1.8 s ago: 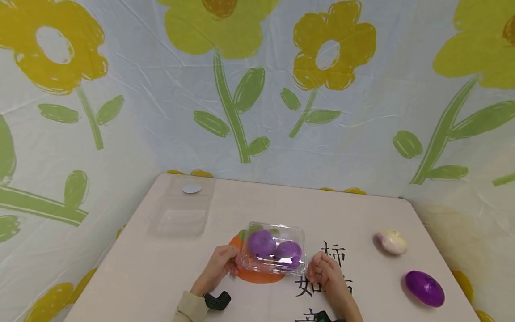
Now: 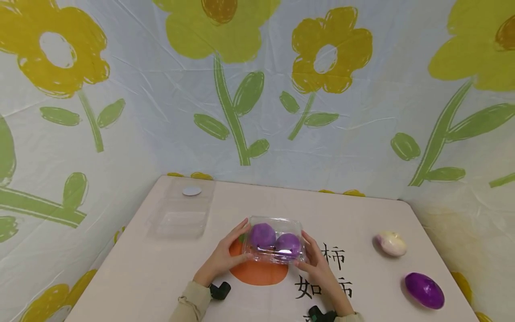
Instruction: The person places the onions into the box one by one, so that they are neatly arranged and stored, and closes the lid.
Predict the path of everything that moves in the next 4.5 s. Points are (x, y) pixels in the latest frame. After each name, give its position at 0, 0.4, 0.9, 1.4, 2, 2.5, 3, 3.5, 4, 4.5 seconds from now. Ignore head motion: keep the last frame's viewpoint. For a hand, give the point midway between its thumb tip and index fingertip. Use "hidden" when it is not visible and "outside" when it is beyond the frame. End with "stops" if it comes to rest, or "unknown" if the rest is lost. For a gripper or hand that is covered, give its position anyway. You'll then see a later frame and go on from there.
clear plastic box with two purple onions: (275, 240) (274, 230) (275, 215) (275, 203) (275, 194) stops
left hand: (252, 243) (253, 232) (254, 216) (256, 203) (257, 195) (257, 190) (230, 183) (173, 203) (139, 220) (146, 221)
right hand: (299, 247) (299, 237) (298, 220) (298, 208) (297, 199) (299, 194) (286, 185) (237, 213) (210, 229) (206, 232)

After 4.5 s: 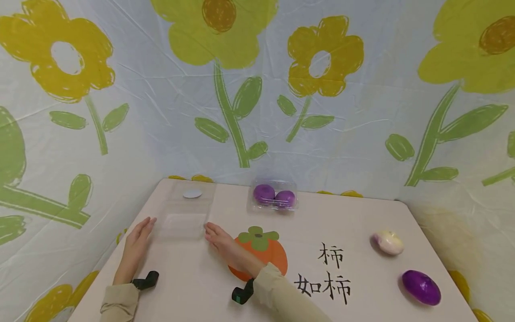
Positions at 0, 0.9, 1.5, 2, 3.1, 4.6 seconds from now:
clear plastic box with oval label: (184, 212) (186, 217) (188, 225) (199, 241) (239, 261) (270, 262)
left hand: (149, 221) (149, 228) (151, 239) (158, 260) (203, 280) (241, 277)
right hand: (206, 231) (207, 234) (208, 251) (221, 277) (277, 304) (302, 279)

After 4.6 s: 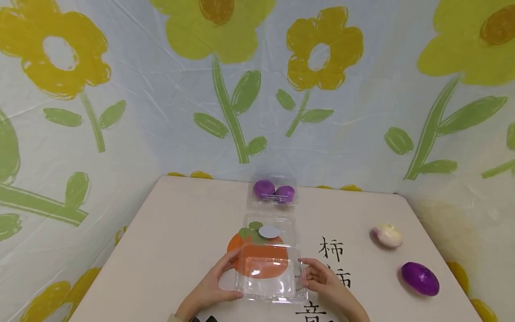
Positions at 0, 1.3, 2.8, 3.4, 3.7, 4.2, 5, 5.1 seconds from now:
left hand: (242, 272) (245, 269) (244, 261) stops
right hand: (303, 274) (305, 274) (350, 248) (426, 257) (435, 264) (432, 270) (424, 272) (423, 271)

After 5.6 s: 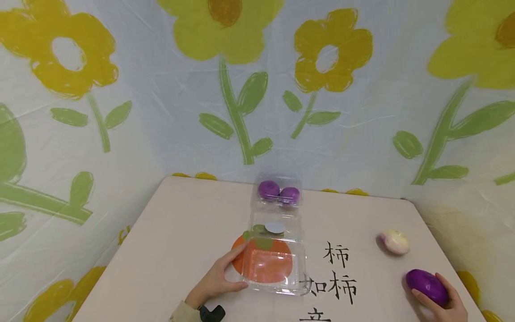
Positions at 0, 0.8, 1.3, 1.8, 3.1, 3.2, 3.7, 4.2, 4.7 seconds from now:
dark purple onion: (426, 288) (393, 265) (374, 255) (351, 247) (277, 259) (272, 259) (262, 261) stops
right hand: (432, 279) (397, 262) (376, 250) (354, 245) (274, 258) (269, 259) (261, 262) (264, 263) (265, 264)

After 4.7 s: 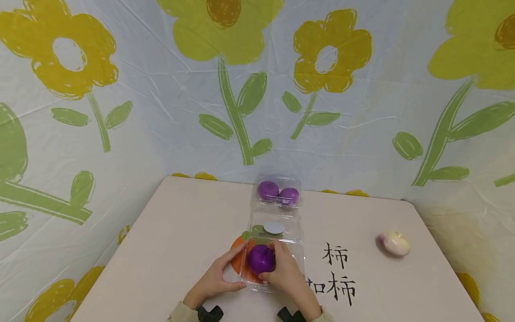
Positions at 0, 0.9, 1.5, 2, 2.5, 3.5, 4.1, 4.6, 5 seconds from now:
white onion with purple patch: (394, 242) (394, 242) (394, 242) (394, 242) (397, 242) (399, 244) (380, 231) (359, 227) (348, 224)
right hand: (264, 264) (289, 240) (340, 224) (394, 228) (404, 241) (404, 243) (388, 233) (367, 229) (355, 226)

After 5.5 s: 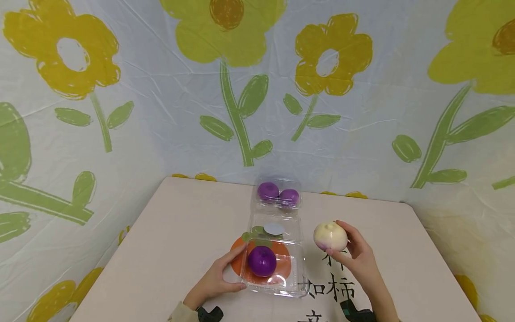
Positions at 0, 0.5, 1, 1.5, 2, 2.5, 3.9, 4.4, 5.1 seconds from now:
dark purple onion: (262, 261) (262, 261) (262, 261) (262, 261) (262, 261) (262, 261) (262, 263) (260, 272) (260, 271)
white onion with purple patch: (330, 237) (304, 258) (291, 268) (290, 270) (289, 275) (290, 275) (289, 278) (288, 288) (288, 287)
right hand: (335, 237) (304, 259) (291, 270) (287, 273) (288, 271) (291, 266) (301, 251) (300, 257) (300, 257)

